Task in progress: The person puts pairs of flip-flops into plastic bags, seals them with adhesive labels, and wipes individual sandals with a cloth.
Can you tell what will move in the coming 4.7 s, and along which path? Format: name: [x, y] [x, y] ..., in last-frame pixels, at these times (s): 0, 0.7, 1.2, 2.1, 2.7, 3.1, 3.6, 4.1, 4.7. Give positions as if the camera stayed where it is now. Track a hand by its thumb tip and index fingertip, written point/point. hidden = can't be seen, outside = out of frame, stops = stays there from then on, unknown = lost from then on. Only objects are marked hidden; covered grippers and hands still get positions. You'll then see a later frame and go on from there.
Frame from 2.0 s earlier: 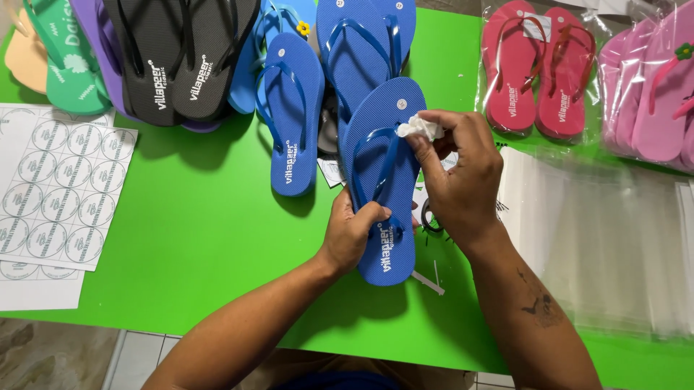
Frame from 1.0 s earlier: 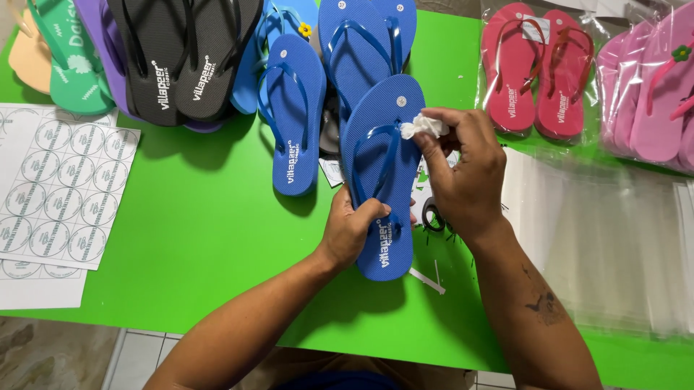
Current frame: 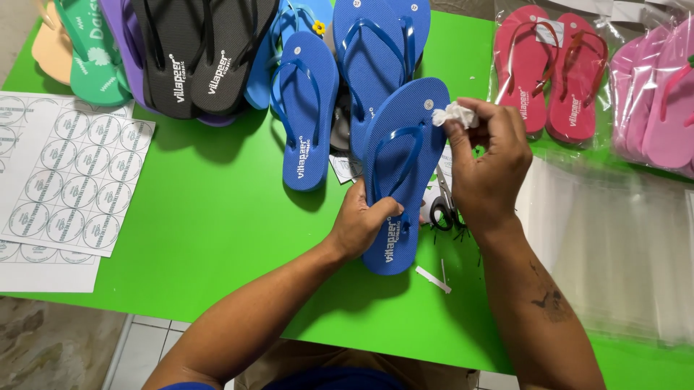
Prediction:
blue flip-flop: [400, 173] [357, 136] [346, 127] [338, 121] [328, 124] [340, 125] [411, 202] [419, 210] [420, 194]
crumpled white cloth: [454, 115] [375, 177] [359, 200] [384, 181] [384, 193] [387, 230] [443, 159] [476, 131] [509, 110]
left hand: [405, 206]/[405, 189] [329, 149]/[357, 126] [333, 147]/[346, 123] [307, 139]/[342, 121] [300, 138]/[347, 125] [320, 140]/[359, 135] [413, 199]/[418, 168] [417, 213]/[421, 172] [401, 193]/[404, 156]
right hand: [452, 115]/[464, 98] [374, 183]/[374, 159] [360, 203]/[359, 181] [380, 189]/[383, 172] [379, 204]/[380, 189] [388, 244]/[379, 228] [434, 161]/[445, 143] [459, 133]/[468, 120] [506, 112]/[510, 95]

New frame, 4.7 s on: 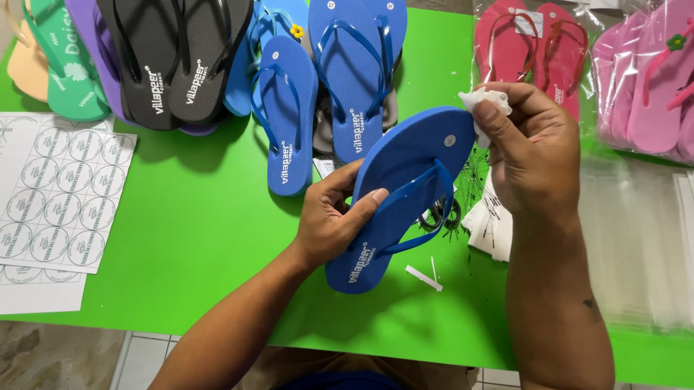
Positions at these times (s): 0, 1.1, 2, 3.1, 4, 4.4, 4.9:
blue flip-flop: [401, 195] [175, 207] [401, 239] [397, 258] [139, 304] [163, 260] [145, 286]
crumpled white cloth: [485, 105] [386, 196] hidden hidden hidden hidden hidden
left hand: [381, 194]/[384, 157] [312, 138]/[308, 116] [390, 195]/[383, 187] [389, 186]/[389, 178] [192, 187]/[195, 165] [181, 188]/[174, 179] [282, 172]/[238, 135]
right hand: [481, 108]/[485, 90] [379, 194]/[383, 181] [446, 186]/[438, 186] [443, 178]/[431, 183] [425, 181]/[416, 195] [419, 184]/[410, 197] [412, 189]/[405, 199]

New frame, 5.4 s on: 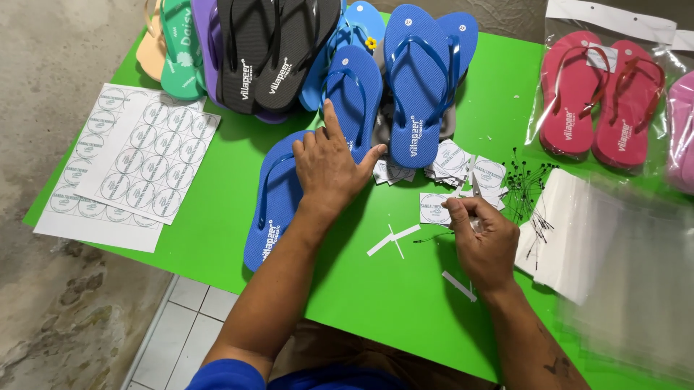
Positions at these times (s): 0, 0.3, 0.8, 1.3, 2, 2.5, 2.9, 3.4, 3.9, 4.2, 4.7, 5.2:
blue flip-flop: [352, 110] [353, 106] [392, 84] [436, 116] [445, 207] [421, 214] [434, 243] [432, 241] [437, 245] [437, 239] [416, 211] [427, 222]
crumpled white cloth: hidden hidden hidden hidden hidden [505, 212] [503, 210] [498, 208] [481, 230] [471, 223] [476, 227] [480, 232]
left hand: [385, 149]/[324, 103] [383, 147]/[326, 103] [405, 159]/[353, 101] [438, 200]/[395, 128] [424, 169]/[436, 153] [433, 181]/[436, 175] [454, 219]/[456, 197] [454, 215]/[455, 194] [467, 212]/[473, 195] [466, 204]/[474, 203] [429, 157]/[434, 180] [455, 186]/[459, 195]
right hand: [451, 202]/[443, 208] [451, 202]/[443, 209] [449, 202]/[442, 209] [478, 192]/[460, 189] [467, 202]/[455, 222] [521, 204]/[514, 191] [521, 193]/[515, 186] [495, 197]/[499, 191] [489, 199]/[471, 224] [487, 198]/[466, 230] [464, 211]/[434, 239] [488, 200]/[457, 214]

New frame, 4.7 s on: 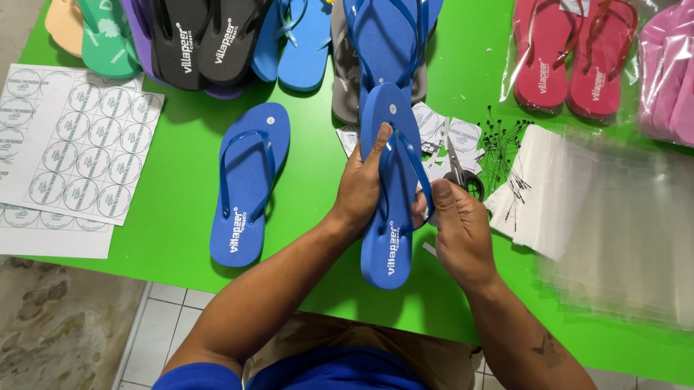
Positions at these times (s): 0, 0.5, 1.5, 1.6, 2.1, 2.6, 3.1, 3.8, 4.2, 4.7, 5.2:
blue flip-flop: [389, 184] [402, 195] [400, 204] [396, 199] [401, 183] [404, 184] [395, 174] [419, 209] [425, 221] [424, 218] [413, 207]
crumpled white cloth: [453, 196] [458, 200] [439, 191] [424, 205] [450, 181] [420, 203] [402, 220] [478, 167] [477, 167] [493, 164] [497, 164]
left hand: [397, 123]/[405, 149] [428, 153]/[434, 163] [427, 162]/[435, 128] [417, 154]/[423, 122] [403, 151]/[404, 106] [398, 153]/[406, 110] [362, 144]/[387, 123] [453, 215]/[450, 177] [458, 227]/[465, 167] [463, 227]/[468, 168] [428, 169]/[444, 151]
right hand: [439, 179]/[411, 212] [464, 166]/[433, 183] [452, 190]/[446, 174] [436, 201]/[424, 187] [456, 186]/[450, 170] [432, 213]/[421, 195] [408, 227]/[400, 213] [481, 171]/[501, 156] [464, 164]/[482, 160] [485, 157]/[506, 163] [483, 158]/[504, 155]

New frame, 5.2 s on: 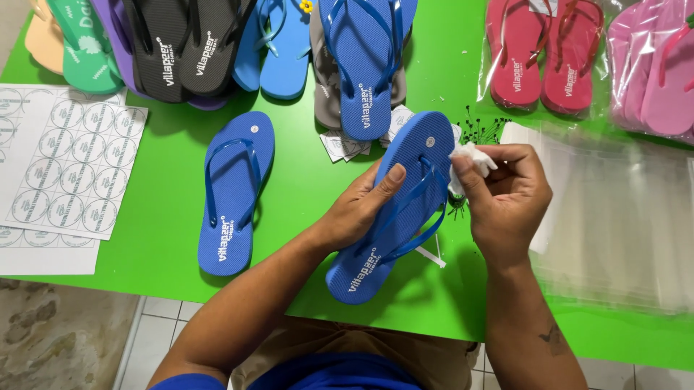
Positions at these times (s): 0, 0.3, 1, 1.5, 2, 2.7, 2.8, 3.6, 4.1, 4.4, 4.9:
blue flip-flop: [395, 207] [390, 203] [390, 204] [387, 197] [389, 187] [397, 194] [395, 192] [395, 192] [387, 173] [387, 172] [397, 176]
crumpled white cloth: [473, 161] [461, 164] [431, 175] [418, 185] [452, 167] [471, 159] [484, 151] [481, 150] [459, 160] [432, 179] [407, 162]
left hand: [406, 169]/[422, 152] [399, 162]/[417, 145] [397, 153]/[420, 155] [393, 146]/[417, 151] [381, 146]/[404, 144] [395, 163]/[419, 146] [388, 156]/[413, 144] [391, 160]/[413, 144] [372, 166]/[385, 124] [361, 155]/[378, 126] [378, 162]/[402, 143]
right hand: [458, 157]/[480, 153] [452, 162]/[472, 157] [415, 175]/[435, 173] [404, 187]/[415, 177] [437, 168]/[454, 164] [457, 153]/[476, 157] [472, 147]/[492, 150] [469, 145]/[487, 139] [469, 158]/[472, 147] [430, 186]/[460, 174] [410, 179]/[419, 161]

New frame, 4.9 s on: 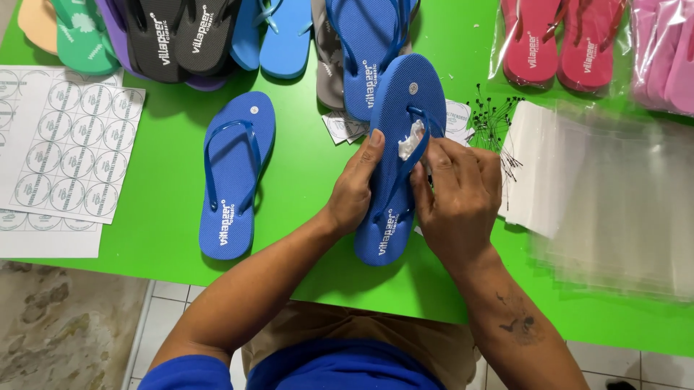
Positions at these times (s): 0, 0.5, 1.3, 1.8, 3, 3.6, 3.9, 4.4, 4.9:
blue flip-flop: [401, 157] [378, 135] [355, 114] [350, 111] [382, 128] [393, 145] [404, 158] [413, 173] [401, 162]
crumpled white cloth: [412, 141] [383, 171] [345, 223] [369, 199] [403, 177] [410, 158] [464, 132] [448, 141] [429, 152]
left hand: [381, 142]/[407, 122] [347, 118]/[377, 101] [308, 114]/[323, 93] [300, 105]/[324, 84] [381, 163]/[373, 117] [389, 183]/[393, 125] [399, 197]/[409, 135] [408, 205]/[418, 131] [398, 193]/[403, 124]
right hand: [415, 159]/[425, 141] [389, 180]/[389, 168] [354, 226]/[349, 223] [373, 202]/[368, 196] [402, 184]/[407, 160] [411, 164]/[414, 153] [461, 134]/[475, 119] [441, 141]/[447, 130] [428, 154]/[433, 142]

